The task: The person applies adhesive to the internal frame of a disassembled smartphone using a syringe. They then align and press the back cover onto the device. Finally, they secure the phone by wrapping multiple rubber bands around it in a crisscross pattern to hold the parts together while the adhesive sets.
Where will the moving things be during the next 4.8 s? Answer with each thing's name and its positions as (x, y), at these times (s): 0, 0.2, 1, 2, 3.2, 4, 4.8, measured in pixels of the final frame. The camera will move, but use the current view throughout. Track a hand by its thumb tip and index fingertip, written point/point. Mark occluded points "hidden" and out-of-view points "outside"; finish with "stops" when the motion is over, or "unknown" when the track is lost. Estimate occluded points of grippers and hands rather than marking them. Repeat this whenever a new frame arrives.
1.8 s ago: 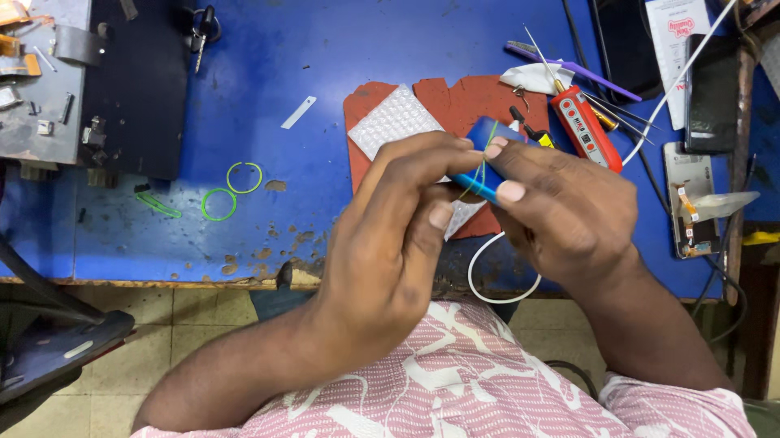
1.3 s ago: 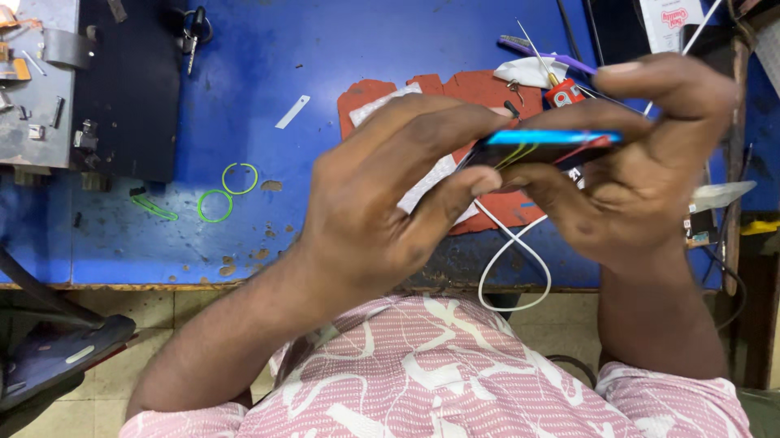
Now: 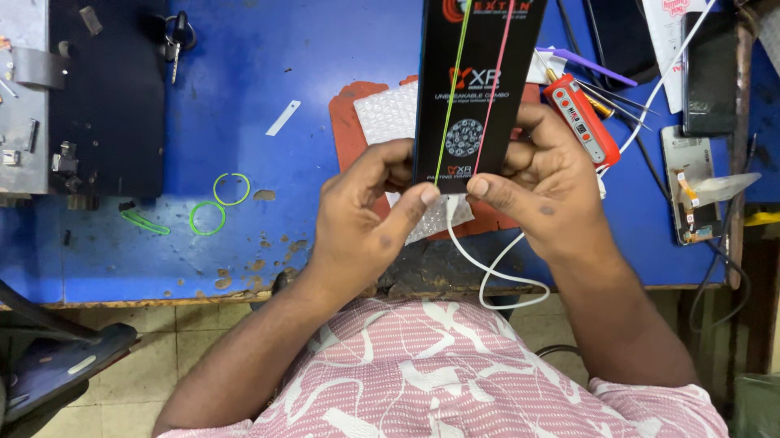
blue smartphone: (475, 79) (472, 95) (496, 101) (398, 172) (460, 196) (381, 177) (398, 176)
green rubber band: (453, 85) (454, 98) (482, 101) (386, 173) (449, 179) (403, 169) (412, 155)
green rubber band: (207, 219) (207, 219) (207, 219) hidden (495, 162) (454, 150) (449, 149)
white charging cable: (512, 298) (511, 297) (495, 301) (475, 306) (491, 338) (470, 328) (469, 334)
left hand: (434, 188)/(428, 151) (433, 200)/(422, 154) (280, 192)/(265, 185) (405, 175)/(420, 140) (477, 222)/(457, 150) (395, 224)/(408, 61) (420, 202)/(410, 75)
right hand: (477, 182)/(490, 117) (470, 190)/(484, 129) (486, 199)/(505, 143) (436, 244)/(434, 194) (501, 186)/(502, 135) (534, 183)/(546, 160) (449, 236)/(461, 179)

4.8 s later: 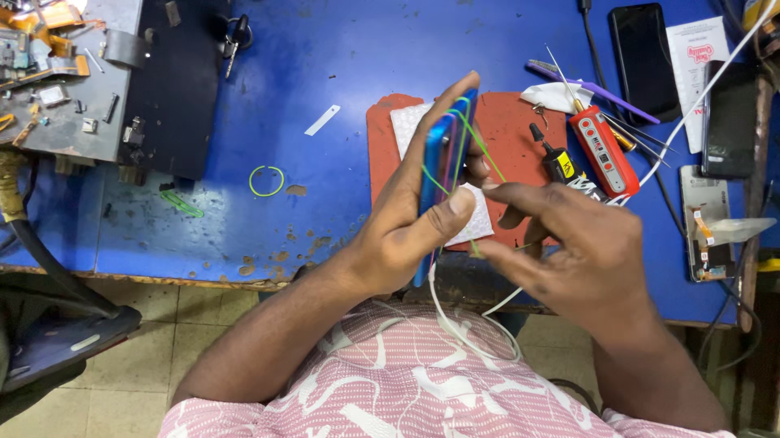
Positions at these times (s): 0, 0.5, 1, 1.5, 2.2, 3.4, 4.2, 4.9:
blue smartphone: (444, 183) (440, 198) (429, 146) (424, 167) (399, 180) (388, 160) (393, 166) (464, 142)
green rubber band: (458, 164) (461, 189) (423, 134) (420, 142) (388, 186) (402, 153) (407, 160) (458, 146)
green rubber band: (481, 164) (445, 202) (437, 159) (434, 173) (412, 181) (418, 194) (397, 147) (463, 137)
white charging cable: (502, 335) (504, 335) (517, 333) (516, 338) (502, 330) (502, 325) (503, 319) (519, 327)
left hand: (464, 208)/(461, 93) (449, 216)/(479, 106) (473, 180)/(387, 92) (438, 169)/(437, 115) (321, 113)/(429, 108) (388, 157)/(421, 141) (359, 148)/(416, 93) (454, 174)/(427, 97)
right hand: (479, 245)/(496, 192) (485, 222)/(491, 187) (458, 212)/(480, 187) (430, 238)/(448, 174) (466, 232)/(467, 191) (457, 245)/(481, 237) (477, 250)/(475, 249) (500, 203)/(490, 151)

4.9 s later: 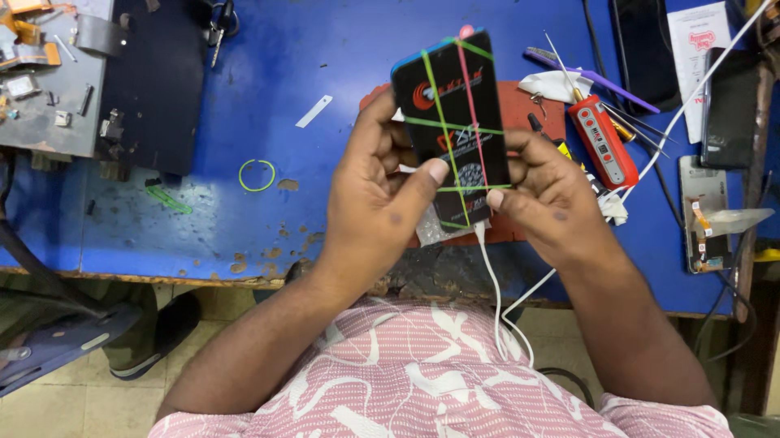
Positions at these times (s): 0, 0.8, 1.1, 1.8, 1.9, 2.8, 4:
blue smartphone: (453, 131) (454, 174) (456, 189) (454, 182) (454, 182) (455, 186) (455, 198)
green rubber band: (446, 136) (448, 185) (450, 197) (435, 183) (435, 183) (443, 189) (435, 205)
green rubber band: (451, 127) (446, 177) (447, 189) (448, 185) (448, 185) (448, 191) (452, 217)
green rubber band: (168, 200) (168, 200) (234, 205) (428, 222) (441, 214) (398, 177) (405, 200)
white charging cable: (512, 326) (511, 319) (524, 322) (527, 331) stops
left hand: (443, 166)/(413, 83) (367, 210)/(352, 182) (181, 223)/(181, 209) (427, 225)/(414, 209) (413, 223)/(404, 198) (390, 225)/(407, 168) (435, 231)/(413, 168)
right hand: (493, 195)/(481, 141) (452, 235)/(470, 139) (465, 244)/(484, 159) (432, 241)/(440, 221) (458, 212)/(465, 208) (444, 227)/(457, 147) (450, 250)/(438, 186)

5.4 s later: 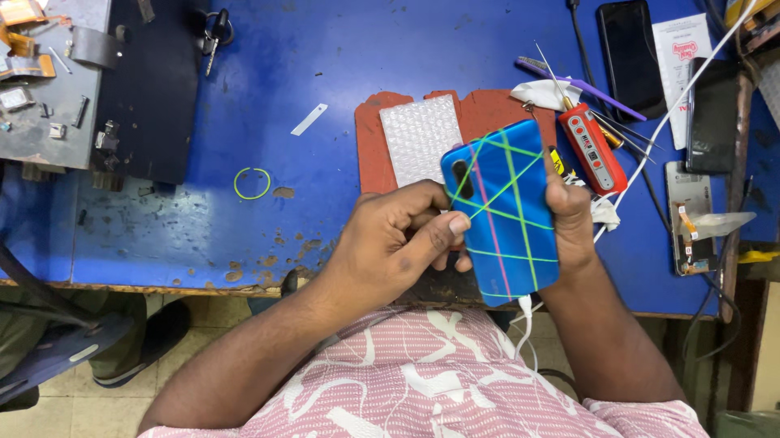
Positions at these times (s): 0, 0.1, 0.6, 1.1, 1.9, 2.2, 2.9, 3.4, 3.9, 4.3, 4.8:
blue smartphone: (502, 212) (497, 212) (478, 211) (500, 161) (536, 181) (528, 179) (482, 184) (525, 176) (542, 176) (544, 171) (534, 167)
green rubber band: (518, 207) (513, 207) (494, 208) (518, 149) (515, 178) (511, 176) (484, 161) (521, 170) (548, 176) (557, 173) (547, 171)
green rubber band: (506, 215) (501, 215) (481, 210) (499, 164) (533, 178) (525, 170) (482, 184) (513, 170) (536, 170) (543, 148) (543, 154)
green rubber band: (478, 183) (473, 183) (461, 187) (480, 191) (492, 223) (488, 222) (481, 220) (501, 228) (505, 229) (515, 218) (518, 199)
white charging cable: (526, 335) (527, 334) (513, 328) (520, 327) (517, 334) (510, 328) (506, 328) (503, 323) (490, 321) (484, 325) (477, 328)
left hand: (461, 219)/(463, 224) (458, 217)/(454, 230) (447, 200)/(436, 224) (445, 205)/(450, 201) (456, 246)/(449, 235) (455, 244)/(444, 237) (479, 241)/(475, 222) (467, 236)/(467, 217) (473, 266)/(468, 250) (472, 257)/(461, 259) (468, 255)/(434, 214)
right hand: (560, 185)/(498, 156) (547, 188)/(504, 140) (508, 196)/(516, 130) (465, 213)/(543, 118) (569, 207)/(499, 161) (557, 192)/(497, 154) (485, 199)/(475, 129) (537, 188)/(498, 144) (591, 169)/(508, 131) (613, 162)/(520, 121) (599, 163)/(514, 115)

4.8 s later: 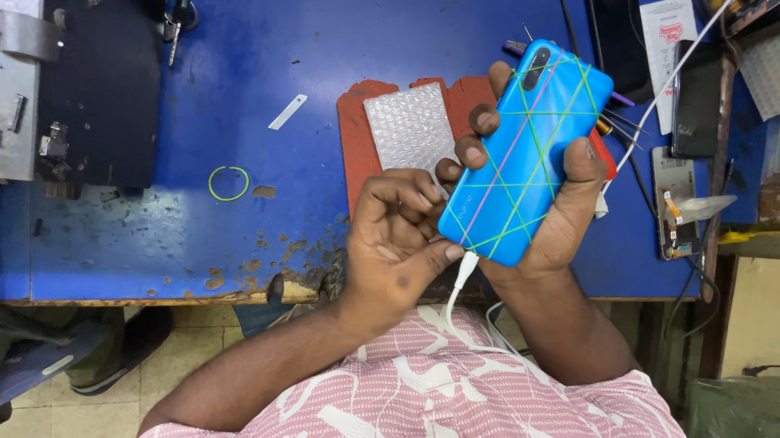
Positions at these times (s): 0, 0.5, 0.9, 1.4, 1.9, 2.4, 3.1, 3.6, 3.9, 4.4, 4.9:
blue smartphone: (526, 153) (510, 130) (401, 167) (438, 131) (443, 105) (485, 142) (483, 150) (482, 149) (476, 152) (472, 142) (464, 146)
green rubber band: (541, 158) (507, 130) (390, 176) (422, 131) (439, 107) (473, 144) (467, 149) (466, 148) (460, 151) (460, 143) (452, 148)
green rubber band: (536, 140) (510, 130) (395, 161) (434, 121) (440, 90) (483, 135) (481, 147) (478, 144) (474, 146) (475, 139) (471, 144)
green rubber band: (509, 187) (453, 188) (408, 188) (443, 167) (447, 135) (483, 163) (480, 180) (478, 180) (472, 183) (471, 178) (467, 178)
white charging cable: (469, 328) (508, 314) (488, 321) (509, 340) (517, 333) (538, 338) (529, 336) (525, 340) (521, 342) (522, 338) (524, 336)
left hand: (458, 248)/(421, 206) (411, 212)/(429, 150) (318, 145)/(411, 120) (343, 52)/(481, 73) (371, 42)/outside (433, 53)/(514, 28) (440, 49)/(508, 43) (420, 56)/(485, 51) (431, 70)/(479, 45) (471, 112)/(469, 43) (461, 117)/(458, 49)
right hand: (595, 147)/(504, 96) (451, 198)/(514, 69) (499, 179)/(517, 134) (621, 108)/(598, 130) (507, 123)/(462, 117) (563, 132)/(449, 123) (558, 122)/(434, 130) (559, 118)/(437, 135) (553, 121)/(431, 126) (558, 108)/(437, 108) (555, 115)/(428, 118)

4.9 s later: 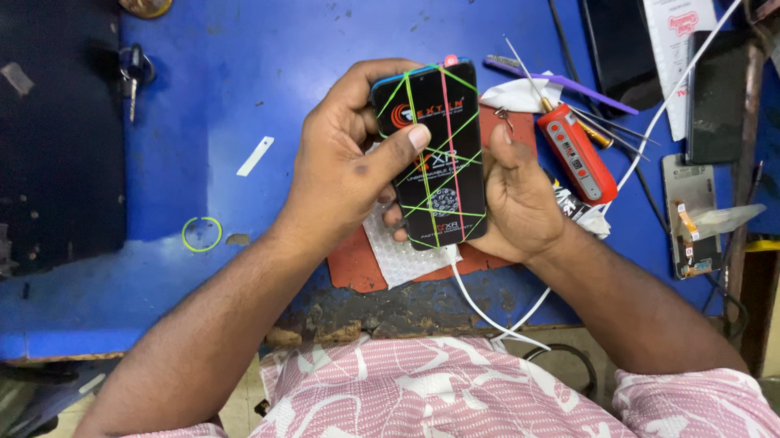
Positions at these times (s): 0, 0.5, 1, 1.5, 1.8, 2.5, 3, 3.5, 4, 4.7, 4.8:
blue smartphone: (433, 156) (436, 153) (442, 153) (436, 153) (437, 156) (426, 192) (421, 187) (462, 163) (463, 170) (433, 141) (423, 126)
green rubber band: (422, 158) (425, 157) (432, 157) (427, 159) (429, 161) (419, 198) (411, 190) (453, 168) (463, 174) (420, 146) (411, 133)
green rubber band: (439, 153) (440, 152) (444, 152) (440, 156) (441, 158) (431, 202) (423, 197) (462, 157) (463, 155) (435, 141) (426, 126)
green rubber band: (439, 185) (442, 184) (448, 185) (436, 183) (434, 184) (448, 209) (441, 202) (457, 194) (469, 202) (437, 172) (429, 157)
white charging cable: (505, 332) (505, 329) (514, 332) (510, 331) (511, 329) (511, 329) (511, 331) (512, 336) (516, 333) (522, 325) (525, 323)
left hand: (424, 129)/(416, 70) (422, 130)/(420, 62) (418, 126)/(420, 62) (415, 136)/(415, 75) (415, 139)/(416, 79) (425, 174)/(422, 175) (356, 95)/(430, 155) (412, 133)/(422, 87) (426, 144)/(424, 66) (410, 123)/(398, 50) (397, 110)/(382, 35)
right hand: (510, 120)/(401, 133) (504, 121)/(401, 135) (518, 126)/(412, 125) (446, 181)/(434, 143) (448, 184)/(435, 145) (432, 223)/(433, 178) (435, 219)/(439, 180) (469, 178)/(451, 143) (478, 174)/(439, 145) (446, 186)/(441, 127) (452, 181)/(456, 110)

